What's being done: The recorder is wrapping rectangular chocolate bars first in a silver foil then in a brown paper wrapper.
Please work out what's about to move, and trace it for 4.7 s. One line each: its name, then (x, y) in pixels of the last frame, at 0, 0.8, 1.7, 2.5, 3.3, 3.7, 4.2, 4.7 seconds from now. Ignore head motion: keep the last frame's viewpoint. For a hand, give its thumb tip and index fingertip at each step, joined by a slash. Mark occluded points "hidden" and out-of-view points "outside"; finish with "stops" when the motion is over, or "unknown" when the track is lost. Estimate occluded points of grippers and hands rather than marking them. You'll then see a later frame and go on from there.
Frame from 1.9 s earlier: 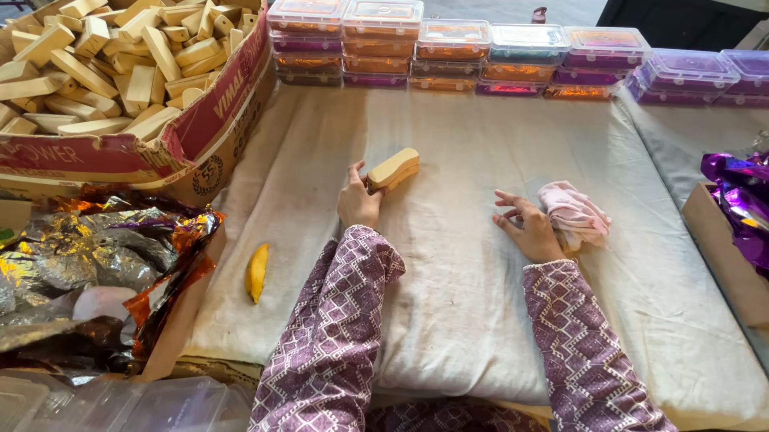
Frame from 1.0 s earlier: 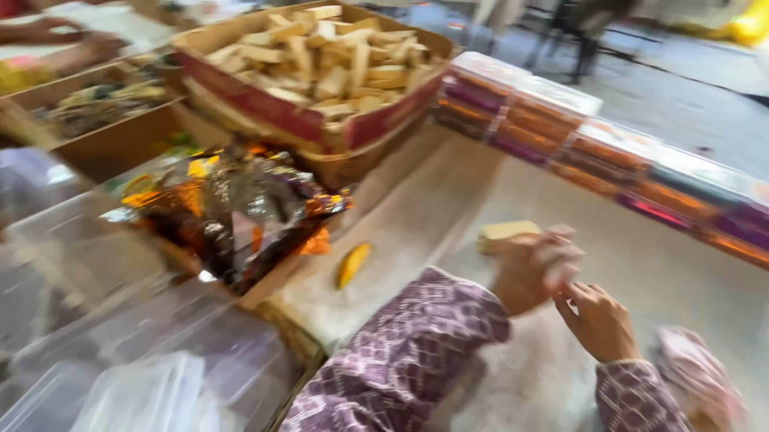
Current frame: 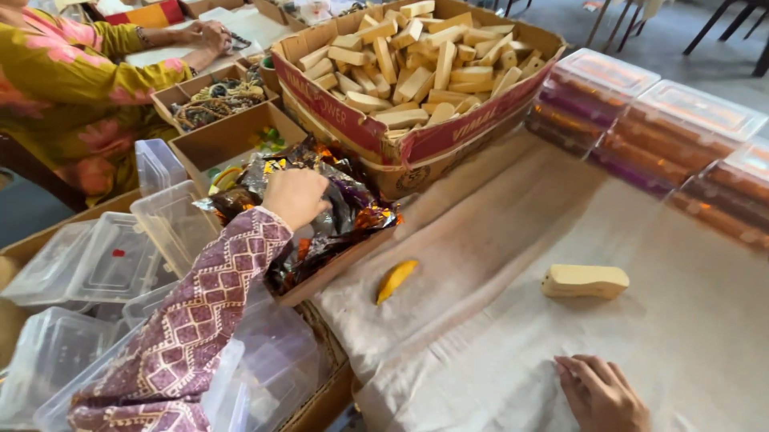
wooden block: hidden hidden hidden hidden hidden (437, 122) (492, 213) (480, 263)
left hand: (328, 206)/(313, 196) (308, 238)/(297, 224) (267, 193)/(261, 190) (396, 109)/(397, 107) (426, 144)/(405, 136) (423, 127)/(420, 120) (487, 205)/(481, 177) (317, 205)/(316, 196)
right hand: (560, 372)/(560, 359) (563, 367)/(565, 362) (572, 373)/(571, 363) (562, 372)/(564, 366) (563, 373)/(562, 365) (563, 373)/(562, 367) (540, 290)/(541, 249) (475, 251)/(478, 221)

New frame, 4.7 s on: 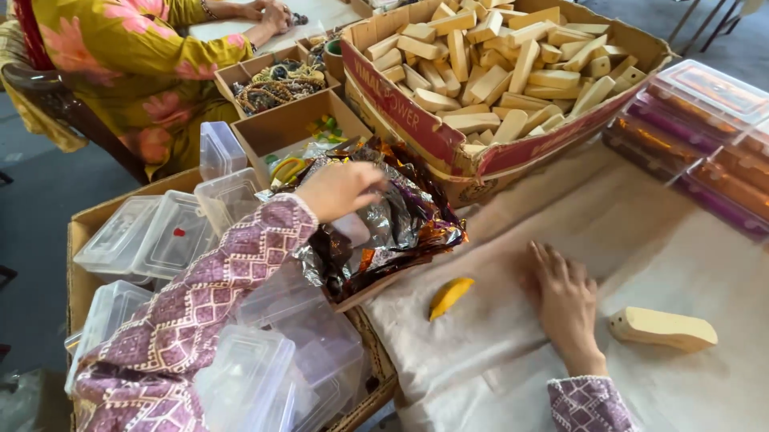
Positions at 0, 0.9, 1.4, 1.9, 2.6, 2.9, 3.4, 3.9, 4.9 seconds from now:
stacked pair of wooden blocks: (663, 329) (663, 329) (663, 329) (663, 329) (663, 329) (663, 329) (663, 329) (702, 322) outside
copper and silver foil sheet: hidden (386, 222) (353, 220) (380, 212) (712, 336) (744, 397) outside outside (738, 381)
wooden block: (537, 278) (545, 264) stops
pale pink stone: (351, 228) (352, 200) (321, 167) (338, 187) (379, 216) (398, 229) stops
left hand: (378, 201)/(377, 191) (355, 224)/(347, 190) (342, 186)/(316, 152) (348, 207)/(333, 174) (553, 303)/(545, 260) outside/(730, 397) (741, 382)/(752, 361) (678, 329)/(695, 286) outside/(756, 429)
right hand: (539, 268)/(548, 237) (425, 236)/(420, 221) (359, 250)/(355, 224) (432, 212)/(424, 193) (738, 417)/(752, 415) (732, 431)/outside outside outside outside

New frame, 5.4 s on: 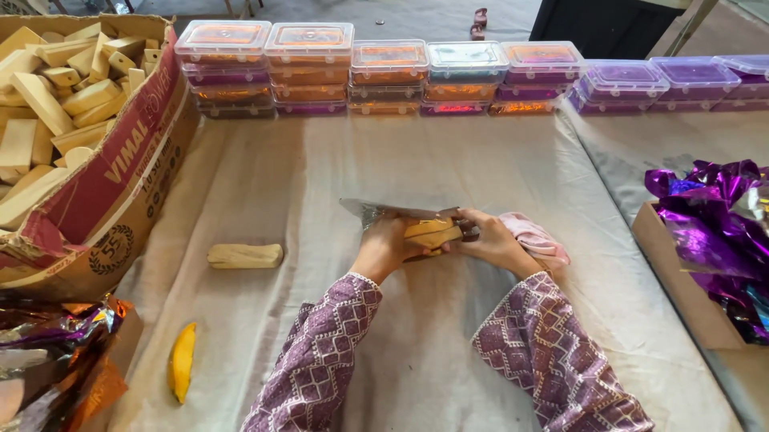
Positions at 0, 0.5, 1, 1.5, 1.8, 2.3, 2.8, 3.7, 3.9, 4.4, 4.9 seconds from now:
copper and silver foil sheet: (402, 216) (400, 195) (396, 213) (409, 217) (415, 212) (417, 222) (413, 213) (417, 210) (419, 214) (419, 217) (423, 219)
left hand: (428, 252)/(413, 225) (431, 249)/(417, 221) (425, 252)/(424, 226) (420, 244)/(423, 227) (418, 240)/(421, 226) (416, 231)/(414, 227) (412, 229)/(410, 230) (421, 240)/(416, 233) (419, 251)/(421, 209) (411, 255)/(410, 228) (413, 257)/(413, 229)
right hand: (446, 249)/(455, 212) (447, 244)/(445, 209) (444, 253)/(445, 210) (444, 246)/(447, 222) (444, 242)/(448, 224) (448, 222)/(454, 203) (412, 257)/(416, 231) (421, 261)/(423, 225) (427, 258)/(428, 219) (451, 218)/(457, 190) (448, 205)/(451, 214)

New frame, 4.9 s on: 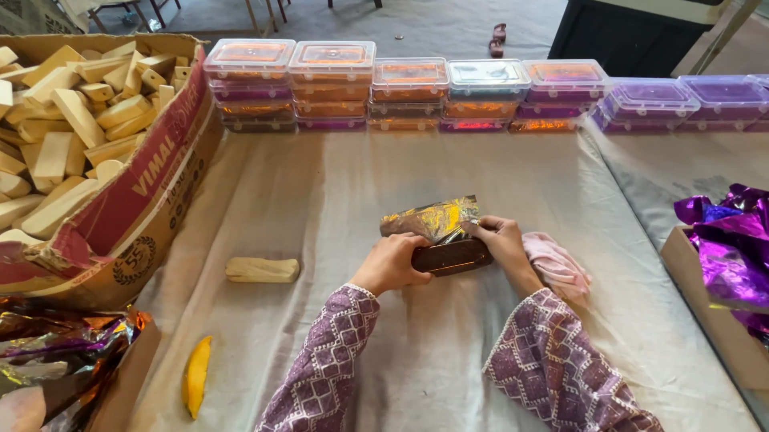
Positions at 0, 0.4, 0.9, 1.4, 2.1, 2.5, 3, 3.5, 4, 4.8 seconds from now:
copper and silver foil sheet: (440, 236) (448, 243) (437, 243) (432, 247) (435, 257) (435, 260) (428, 262) (426, 264) (430, 266) (449, 261)
left hand: (428, 276)/(429, 247) (434, 278)/(431, 251) (435, 283)/(430, 250) (407, 230)/(385, 206) (426, 256)/(416, 213) (423, 256)/(421, 215) (423, 256)/(429, 229) (394, 242)/(399, 239) (395, 255)/(398, 253) (435, 260)/(431, 263)
right hand: (465, 223)/(467, 231) (488, 204)/(494, 193) (453, 276)/(444, 245) (454, 275)/(444, 245) (454, 275)/(445, 244) (449, 259)/(442, 198) (448, 269)/(441, 245) (449, 268)/(445, 249) (451, 270)/(447, 253) (453, 257)/(447, 245)

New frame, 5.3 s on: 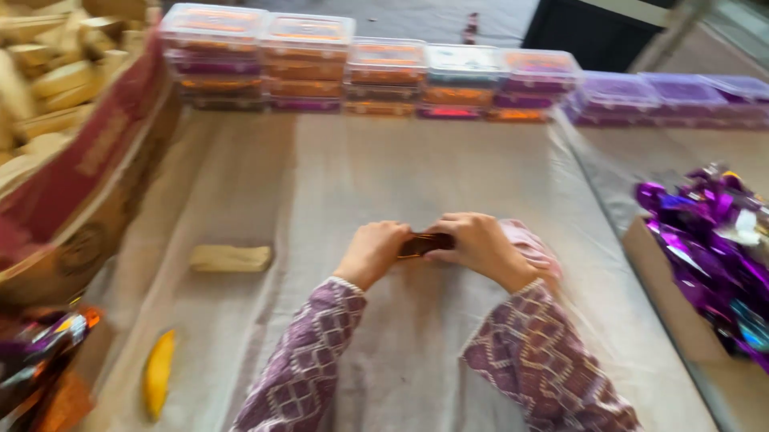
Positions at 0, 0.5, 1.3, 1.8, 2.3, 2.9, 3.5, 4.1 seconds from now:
copper and silver foil sheet: (424, 245) (412, 244) (428, 245) (387, 199) (305, 191) (302, 199) (291, 212) (291, 212)
pink cloth: (531, 248) (531, 248) (531, 248) (531, 248) (531, 248) (531, 248) (511, 249) (479, 263)
left hand: (405, 244)/(404, 241) (407, 223)/(402, 217) (411, 251)/(424, 208) (371, 223)/(364, 180) (305, 223)/(268, 181) (307, 211)/(258, 163) (229, 157)/(193, 136) (202, 246)/(221, 212)
right hand: (430, 253)/(428, 233) (435, 245)/(431, 232) (438, 235)/(433, 229) (464, 195)/(460, 176) (659, 205)/(644, 202) (527, 206)/(536, 169) (510, 248)/(497, 235) (479, 253)/(476, 246)

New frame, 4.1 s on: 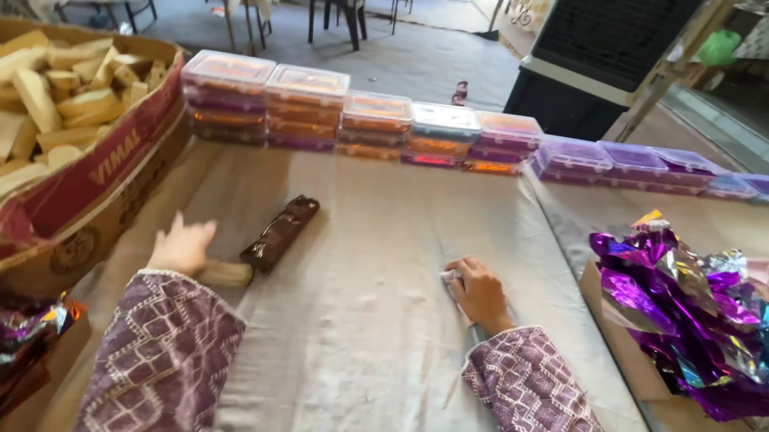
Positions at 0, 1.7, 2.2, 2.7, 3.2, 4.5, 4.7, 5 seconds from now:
wooden block: (223, 274) (223, 274) (223, 274) (223, 274) (223, 274) (381, 261) (382, 264) (385, 257)
wooden block: hidden outside outside outside outside (374, 242) (375, 246) (377, 233)
pink cloth: (454, 286) hidden hidden hidden (452, 270) (445, 261) (490, 231) (480, 283)
left hand: (200, 251)/(221, 222) (86, 202)/(58, 184) outside outside outside (364, 262)/(349, 232) (367, 265)/(352, 233) (374, 268)/(357, 227)

